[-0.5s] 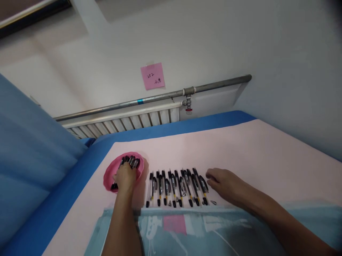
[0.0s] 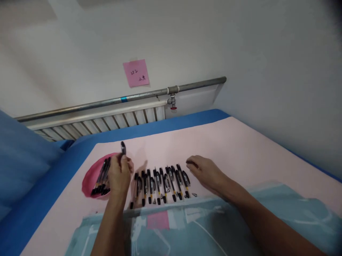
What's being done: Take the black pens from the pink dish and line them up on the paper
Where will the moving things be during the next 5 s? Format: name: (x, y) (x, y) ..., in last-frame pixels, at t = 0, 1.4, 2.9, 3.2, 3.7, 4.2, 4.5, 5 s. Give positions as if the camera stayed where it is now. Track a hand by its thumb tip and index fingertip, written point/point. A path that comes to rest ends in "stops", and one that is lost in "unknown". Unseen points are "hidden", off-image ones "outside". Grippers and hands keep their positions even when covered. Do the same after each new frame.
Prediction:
black pen with clear barrel: (123, 155) (177, 181) (176, 179) (177, 180) (177, 180) (176, 180) (176, 184) (173, 190)
black pen cap: hidden (198, 152) (193, 169) (194, 169) (196, 169) stops
left hand: (127, 155)/(128, 155) (183, 174)/(185, 178) (182, 172)/(182, 180) (182, 171)/(180, 180) (182, 172)/(181, 181) (182, 172)/(181, 180) (182, 173)/(180, 181) (177, 174)/(179, 182)
right hand: (189, 164)/(186, 166) (194, 154)/(195, 154) (179, 167)/(180, 169) (179, 168)/(179, 168) (179, 168)/(182, 169) (178, 168)/(179, 168) (179, 168)/(180, 169) (180, 167)/(177, 167)

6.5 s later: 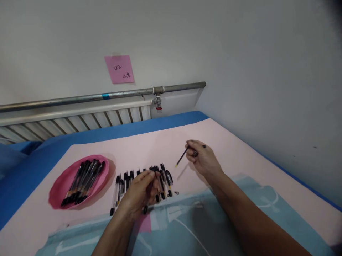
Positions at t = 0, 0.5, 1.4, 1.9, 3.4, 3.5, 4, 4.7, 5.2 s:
black pen with clear barrel: (151, 191) (158, 196) (159, 184) (178, 178) (173, 178) stops
black pen cap: (194, 153) (176, 167) (173, 173) (180, 167) (181, 174) (181, 176) (182, 168) (178, 175) (177, 176)
thin pen ink refill: (182, 156) (175, 162) (162, 174) hidden hidden hidden hidden hidden hidden
left hand: (157, 171)/(159, 174) (167, 182)/(166, 181) (159, 171)/(160, 169) (157, 171)/(161, 173) (161, 174)/(162, 176) (161, 175)/(162, 176) (162, 178)/(163, 179) (150, 174)/(153, 174) (91, 171)/(89, 171)
right hand: (186, 143)/(188, 144) (163, 165)/(162, 166) (161, 178)/(163, 181) (174, 176)/(178, 176) (182, 184)/(181, 182) (181, 185)/(181, 185) (179, 175)/(178, 173) (177, 172)/(176, 173) (178, 163)/(177, 166)

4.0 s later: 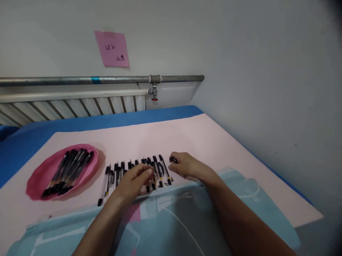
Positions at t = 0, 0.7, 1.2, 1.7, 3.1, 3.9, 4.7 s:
black pen with clear barrel: hidden hidden hidden hidden (148, 173) (144, 182) (149, 174)
black pen cap: (174, 160) (170, 166) (169, 168) (169, 168) (169, 168) (169, 168) hidden
left hand: (155, 169)/(155, 170) (142, 165)/(145, 165) (77, 161)/(76, 161) (82, 163)/(81, 163) (153, 164)/(148, 176) (154, 167)/(155, 173) (155, 167)/(154, 174)
right hand: (172, 167)/(170, 165) (169, 164)/(168, 165) (171, 155)/(170, 158) (170, 157)/(170, 160) (155, 159)/(149, 163) (169, 146)/(167, 145) (154, 159)/(157, 162)

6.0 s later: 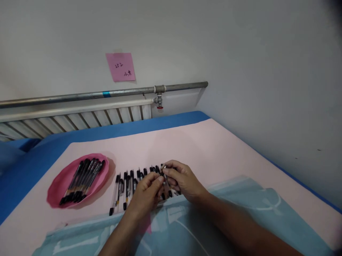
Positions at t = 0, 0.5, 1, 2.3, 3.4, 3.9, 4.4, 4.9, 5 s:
black pen with clear barrel: (160, 183) (160, 183) (160, 184) (160, 184) (159, 185) (156, 188) (156, 189) (159, 198) (159, 199)
left hand: (164, 175)/(162, 183) (164, 175)/(163, 183) (165, 176)/(164, 184) (164, 176)/(163, 184) (165, 177)/(162, 186) (166, 179)/(163, 189) (163, 176)/(158, 186) (167, 179)/(167, 184) (168, 181)/(167, 186)
right hand: (163, 169)/(163, 170) (163, 168)/(163, 169) (163, 169)/(166, 170) (162, 169)/(165, 171) (166, 164)/(166, 166) (182, 148)/(184, 149) (185, 146)/(188, 147) (162, 168)/(164, 170) (164, 165)/(165, 168)

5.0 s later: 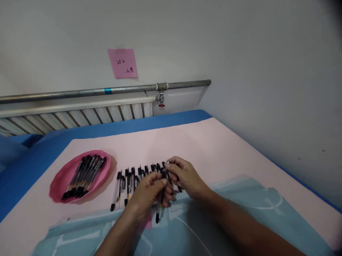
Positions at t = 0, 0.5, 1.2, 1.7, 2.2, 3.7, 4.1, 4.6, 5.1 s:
black pen with clear barrel: (160, 196) (159, 194) (181, 171) (188, 170) (184, 175) stops
left hand: (170, 179)/(168, 183) (167, 176)/(166, 182) (167, 176)/(166, 172) (168, 175)/(168, 174) (168, 176)/(168, 175) (171, 182)/(171, 182) (170, 185)/(171, 185) stops
right hand: (166, 163)/(166, 166) (163, 169)/(164, 170) (182, 151)/(187, 150) (183, 154)/(185, 154) (180, 161)/(178, 161) (185, 168)/(187, 171) (177, 162)/(176, 160) (178, 163)/(177, 162) (176, 171)/(177, 161)

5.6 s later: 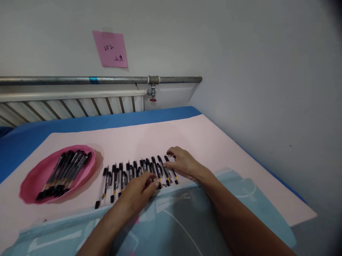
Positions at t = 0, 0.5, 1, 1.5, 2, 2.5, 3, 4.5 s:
black pen cap: hidden hidden (182, 152) (180, 163) (179, 167) (176, 171) (176, 171) hidden
left hand: (158, 182)/(159, 180) (158, 182)/(159, 181) (157, 183)/(159, 181) (157, 183)/(158, 181) (157, 183)/(159, 180) (131, 161)/(132, 159) (82, 164)/(79, 164) (158, 172)/(162, 167)
right hand: (165, 164)/(167, 155) (169, 169)/(168, 160) (179, 155)/(176, 150) (183, 168)/(177, 164) (182, 169)/(177, 168) (184, 162)/(181, 165) (181, 161)/(182, 164) (157, 162)/(154, 168)

